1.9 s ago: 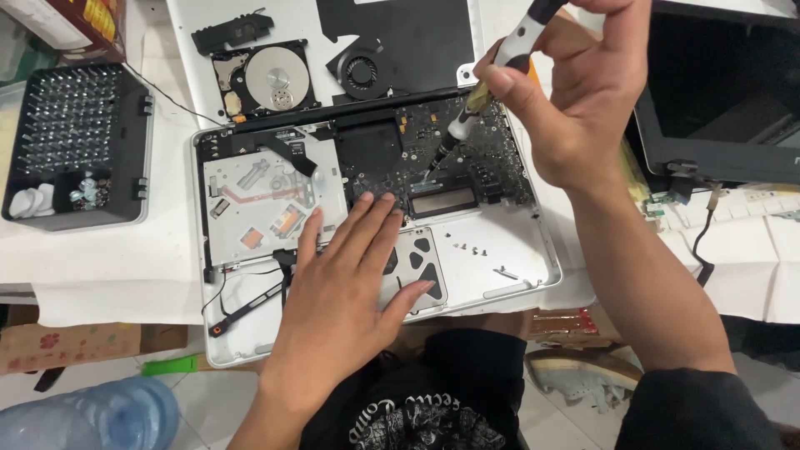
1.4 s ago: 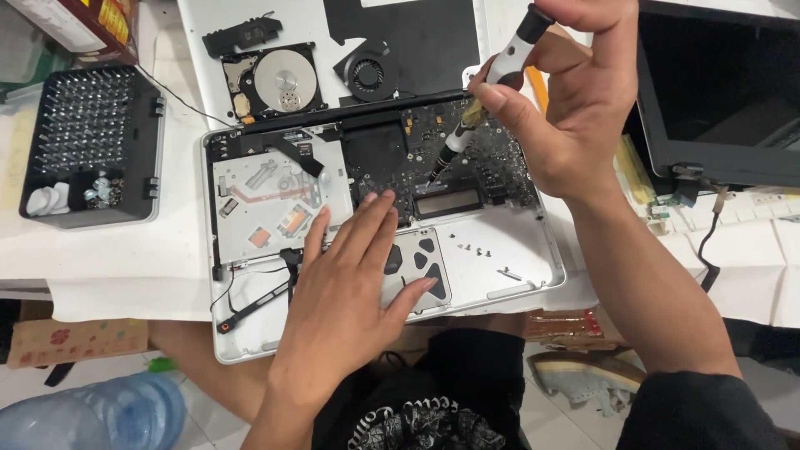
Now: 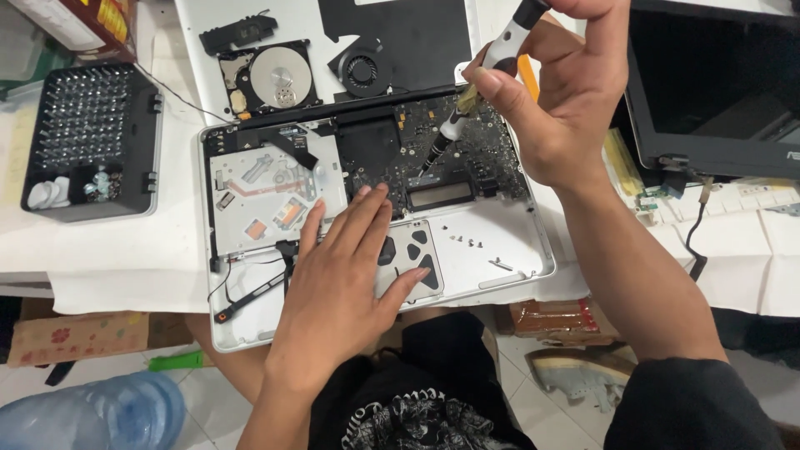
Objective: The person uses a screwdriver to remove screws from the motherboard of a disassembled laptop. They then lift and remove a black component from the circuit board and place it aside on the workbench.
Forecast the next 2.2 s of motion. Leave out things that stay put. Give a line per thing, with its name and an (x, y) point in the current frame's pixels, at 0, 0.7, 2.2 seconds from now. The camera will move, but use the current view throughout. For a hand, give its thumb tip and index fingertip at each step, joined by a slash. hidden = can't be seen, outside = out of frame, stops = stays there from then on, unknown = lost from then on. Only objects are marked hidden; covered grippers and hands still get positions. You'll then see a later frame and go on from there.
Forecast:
white and black screwdriver: (475, 90) (483, 84) (490, 80)
right hand: (477, 71)/(541, 15) (485, 58)/(555, 3) (491, 55)/outside

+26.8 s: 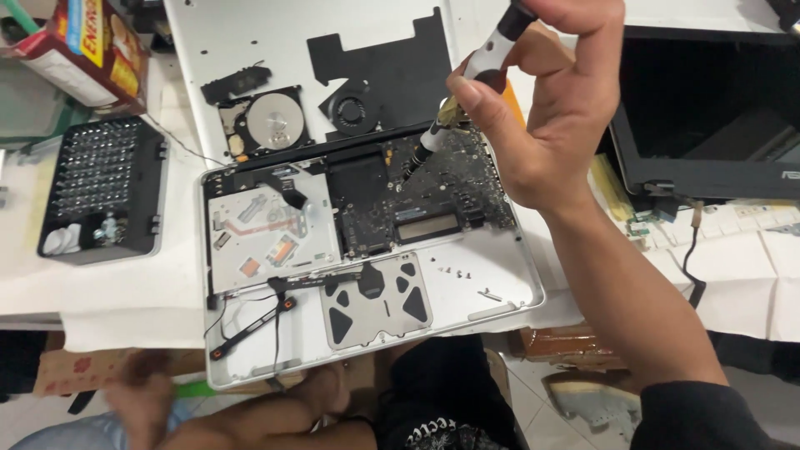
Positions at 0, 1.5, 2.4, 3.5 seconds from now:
white and black screwdriver: (459, 96) (354, 138) (354, 137) (390, 181)
left hand: (135, 372)/(146, 354) (347, 240)/(338, 216) (347, 239)/(334, 224) (379, 264)/(377, 230)
right hand: (459, 78)/(526, 21) (359, 129)/(378, 68) (355, 139)/(373, 75) (390, 195)/(409, 121)

